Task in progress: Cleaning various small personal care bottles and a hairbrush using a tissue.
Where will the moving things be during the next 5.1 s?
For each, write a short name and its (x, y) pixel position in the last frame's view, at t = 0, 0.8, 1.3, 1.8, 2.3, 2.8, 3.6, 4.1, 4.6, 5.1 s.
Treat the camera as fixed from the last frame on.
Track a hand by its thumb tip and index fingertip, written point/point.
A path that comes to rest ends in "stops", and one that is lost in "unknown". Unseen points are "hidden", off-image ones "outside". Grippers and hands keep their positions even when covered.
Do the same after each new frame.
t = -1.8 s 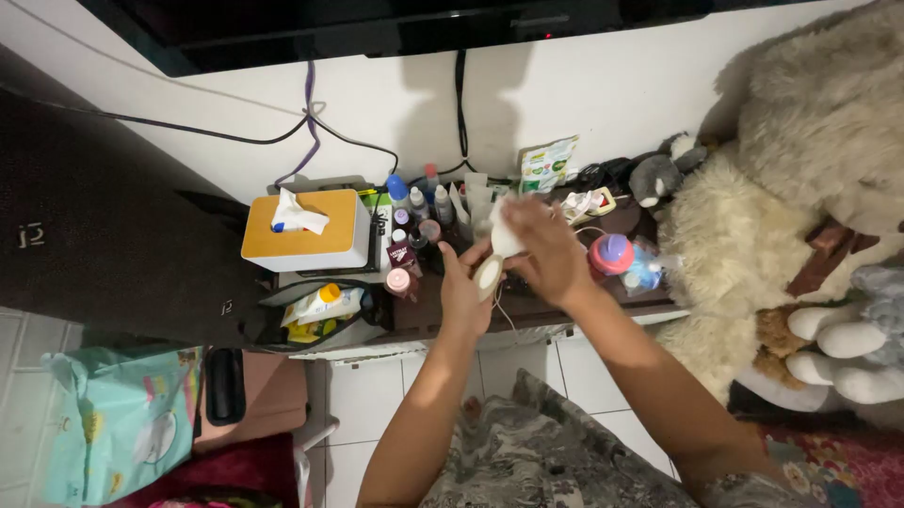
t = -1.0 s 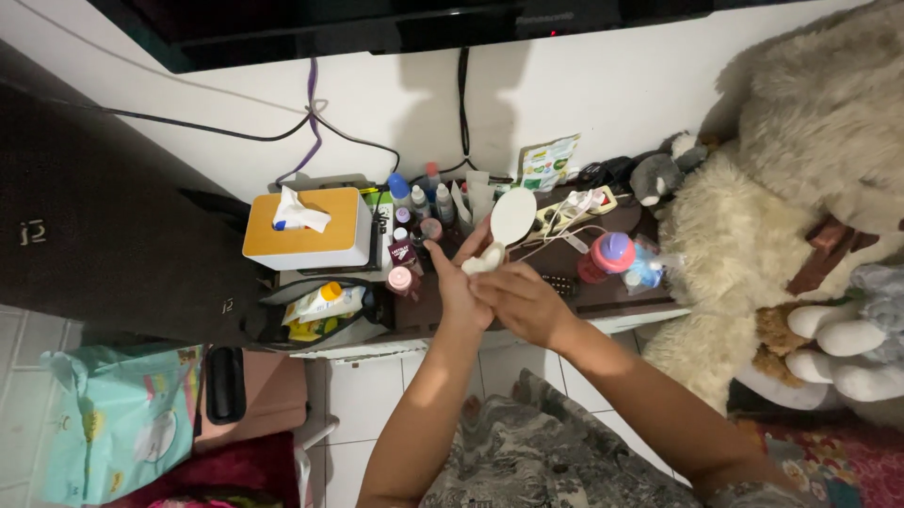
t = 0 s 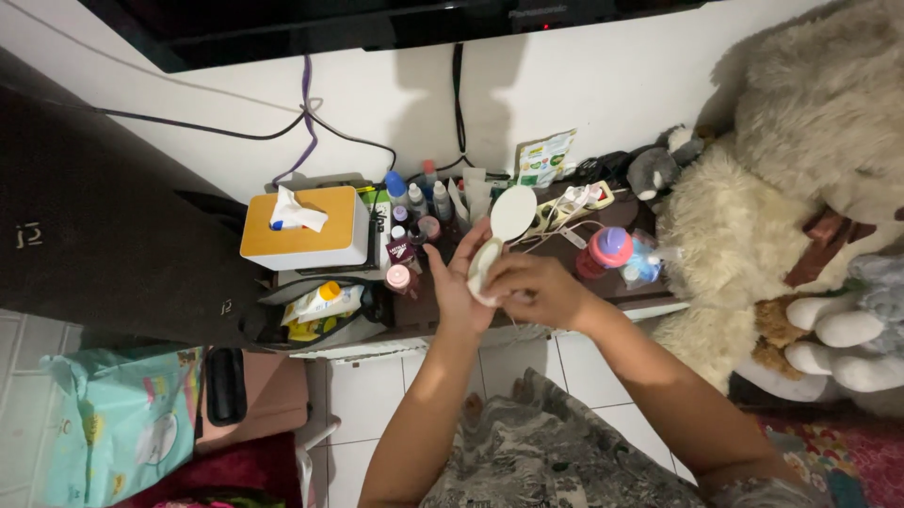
white oval hairbrush: (501, 234) (501, 240) (498, 229) (510, 243) (489, 222) (491, 223) (496, 230) (513, 246) stops
crumpled white tissue: (482, 288) (546, 174) (489, 235) (515, 183) (488, 240) (487, 243) (508, 255) (496, 256) (524, 221) (538, 225)
left hand: (423, 247)/(485, 222) (494, 257)/(488, 240) (487, 253)/(492, 245) (495, 251)/(509, 259) (471, 239)/(493, 232) (444, 237)/(501, 223) (485, 249)/(504, 245) (497, 271)/(511, 275) (502, 267)/(521, 289) (503, 273)/(503, 295)
right hand: (502, 304)/(489, 294) (561, 192)/(550, 177) (501, 258)/(491, 252) (543, 210)/(511, 192) (505, 259)/(484, 244) (497, 281)/(477, 265) (542, 260)/(524, 243) (518, 263)/(498, 255) (538, 245)/(518, 235) (545, 240)/(537, 216)

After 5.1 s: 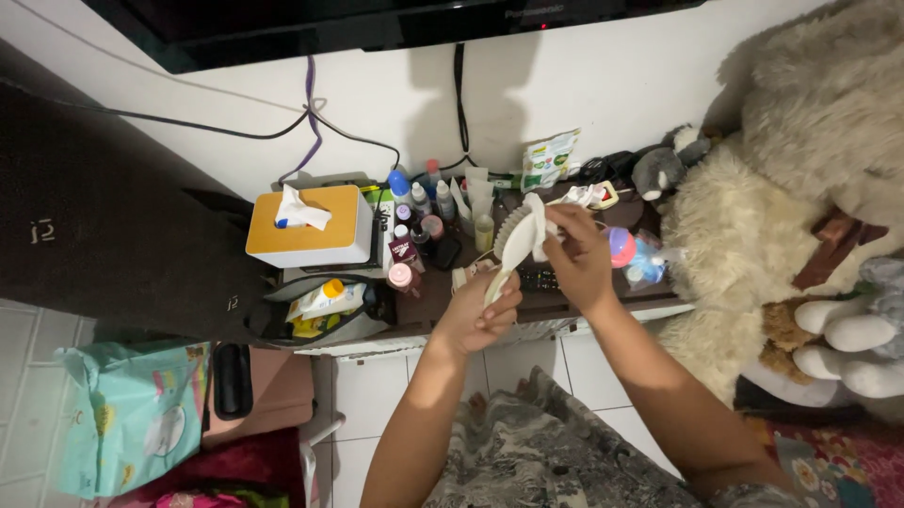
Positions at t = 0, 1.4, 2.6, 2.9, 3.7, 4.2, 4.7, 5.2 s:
white oval hairbrush: (514, 250) (505, 228) (509, 228) (510, 231) (526, 225) (522, 221) (508, 225) (488, 215)
crumpled white tissue: (540, 223) (495, 244) (523, 242) (498, 244) (510, 243) (517, 245) (521, 242) (502, 234)
left hand: (504, 271)/(504, 293) (490, 275)/(483, 248) (504, 260)/(517, 261) (511, 260)/(526, 279) (516, 260)/(522, 281) (512, 257)/(526, 267) (497, 225)/(513, 215) (484, 220)/(502, 210)
right hand: (546, 238)/(538, 213) (515, 255)/(495, 240) (539, 226)/(512, 226) (521, 242)/(503, 237) (522, 234)/(510, 245) (518, 236)/(514, 241) (520, 236)/(517, 234) (517, 259)/(506, 236)

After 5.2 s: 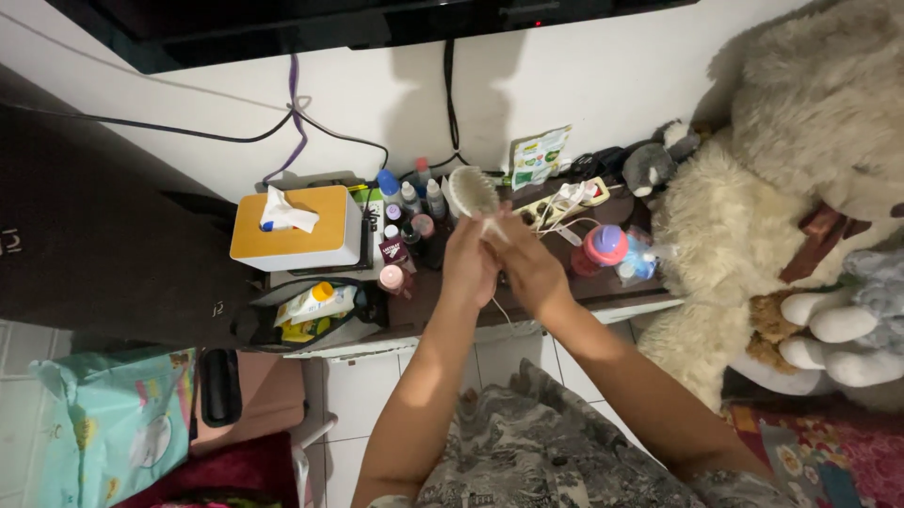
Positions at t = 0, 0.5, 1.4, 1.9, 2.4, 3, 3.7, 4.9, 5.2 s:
white oval hairbrush: (479, 209) (471, 209) (461, 215) (478, 233) (496, 246) (486, 241) (463, 250) (276, 360) (271, 360)
crumpled white tissue: (493, 229) (485, 240) (527, 250) (559, 209) (527, 199) (473, 270) (478, 322) (319, 341) (297, 344)
left hand: (475, 215)/(493, 204) (467, 213)/(492, 207) (450, 218)/(473, 202) (492, 238)/(489, 237) (479, 230)/(523, 233) (478, 238)/(508, 232) (437, 232)/(485, 231) (244, 370)/(243, 363) (252, 367)/(244, 364)
right hand: (509, 253)/(497, 231) (511, 255)/(490, 241) (522, 266)/(520, 248) (560, 228)/(554, 204) (531, 205)/(516, 186) (491, 290)/(479, 278) (490, 324)/(468, 309) (311, 349)/(306, 347) (307, 346)/(291, 345)

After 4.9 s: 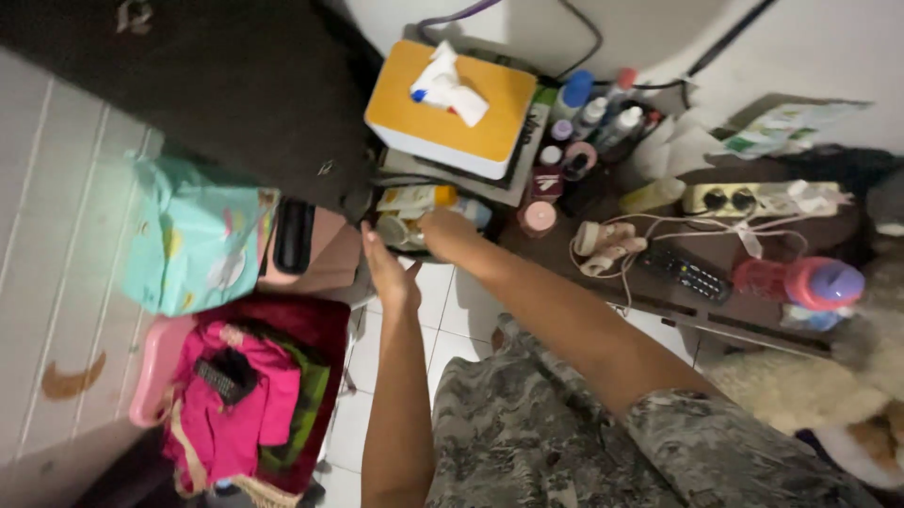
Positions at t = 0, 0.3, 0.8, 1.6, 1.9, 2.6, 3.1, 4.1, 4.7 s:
crumpled white tissue: (452, 238) (423, 226) (584, 242) (826, 275) (818, 288) (801, 290) (847, 276) (791, 255) (752, 249)
small green-capped bottle: hidden hidden hidden hidden (715, 119) (764, 137) (747, 277) (704, 267) (679, 264)
left hand: (369, 235)/(363, 222) (377, 234)/(364, 222) (461, 218)/(428, 206) (727, 173)/(734, 148) (724, 140)/(725, 129) (771, 138)/(762, 127) (760, 247)/(755, 300) (704, 249)/(740, 238) (679, 234)/(698, 250)
right hand: (431, 235)/(425, 229) (432, 233)/(415, 224) (573, 243)/(567, 224) (823, 274)/(850, 240) (810, 290)/(823, 258) (780, 290)/(806, 275) (834, 268)/(853, 236) (787, 261)/(807, 239) (749, 286)/(739, 265)

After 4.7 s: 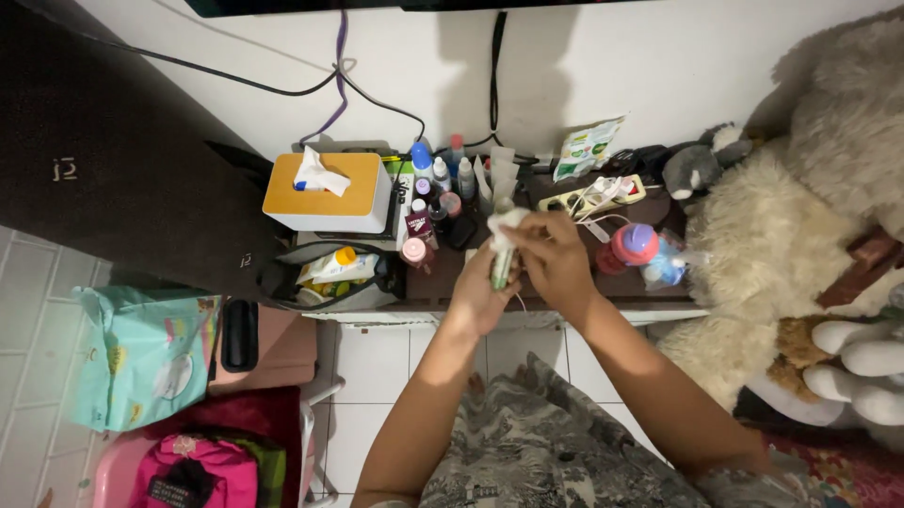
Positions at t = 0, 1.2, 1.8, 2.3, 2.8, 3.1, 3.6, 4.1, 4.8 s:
crumpled white tissue: (506, 226) (506, 257) (499, 284) (518, 217) (522, 205) (544, 225) (551, 229) (556, 214) (512, 239)
small green-capped bottle: (501, 261) (509, 232) (499, 238) (528, 246) (525, 244) (520, 239) (526, 239) (521, 237) (509, 222)
left hand: (491, 239)/(509, 246) (501, 212)/(539, 209) (492, 211)/(510, 200) (489, 213)/(533, 205) (504, 213)/(533, 211) (533, 237)/(532, 227) (537, 242)/(529, 224) (509, 229)/(526, 214) (504, 209)/(527, 207)
right hand: (524, 253)/(497, 238) (533, 271)/(510, 253) (517, 285)/(504, 274) (534, 224)/(522, 210) (547, 215)/(536, 200) (549, 226)/(541, 209) (536, 222)/(542, 222) (549, 213)/(553, 197) (531, 246)/(517, 226)

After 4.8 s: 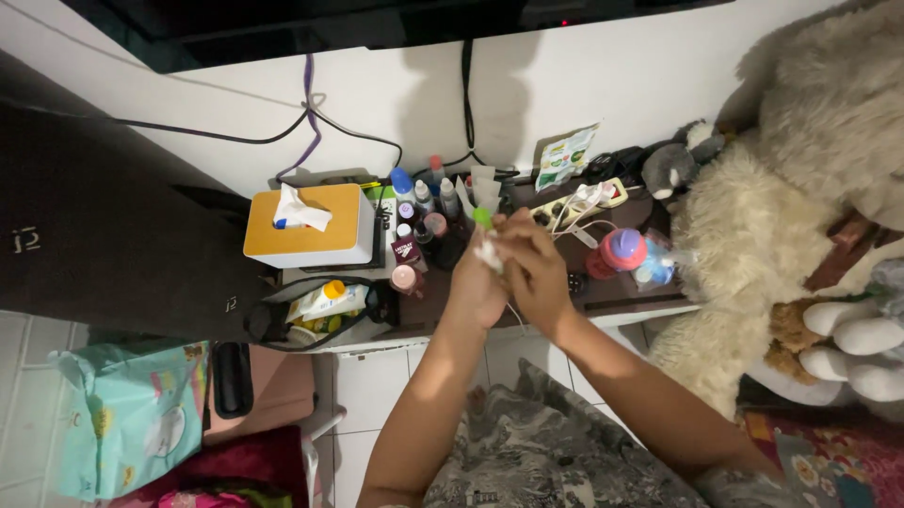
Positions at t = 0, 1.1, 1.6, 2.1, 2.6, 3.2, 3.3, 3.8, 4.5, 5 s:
crumpled white tissue: (489, 254) (502, 273) (494, 253) (484, 245) (482, 252) (484, 276) (489, 262) (486, 256) (474, 278) (489, 297)
small green-capped bottle: (486, 237) (486, 250) (495, 272) (482, 267) (482, 261) (489, 282) (495, 285) (494, 278) (482, 283) (469, 282)
left hand: (479, 225)/(502, 221) (468, 220)/(489, 242) (471, 227)/(501, 200) (455, 221)/(497, 200) (456, 222)/(490, 200) (460, 251)/(490, 236) (463, 253)/(496, 239) (450, 243)/(493, 228) (458, 243)/(493, 231) (452, 244)/(475, 236)
right hand: (509, 258)/(492, 241) (507, 269)/(512, 261) (521, 256)/(499, 234) (505, 253)/(482, 234) (502, 250)/(483, 230) (499, 279)/(484, 263) (509, 267)/(494, 252) (503, 252)/(488, 239) (493, 284)/(476, 275) (495, 312)/(483, 305)

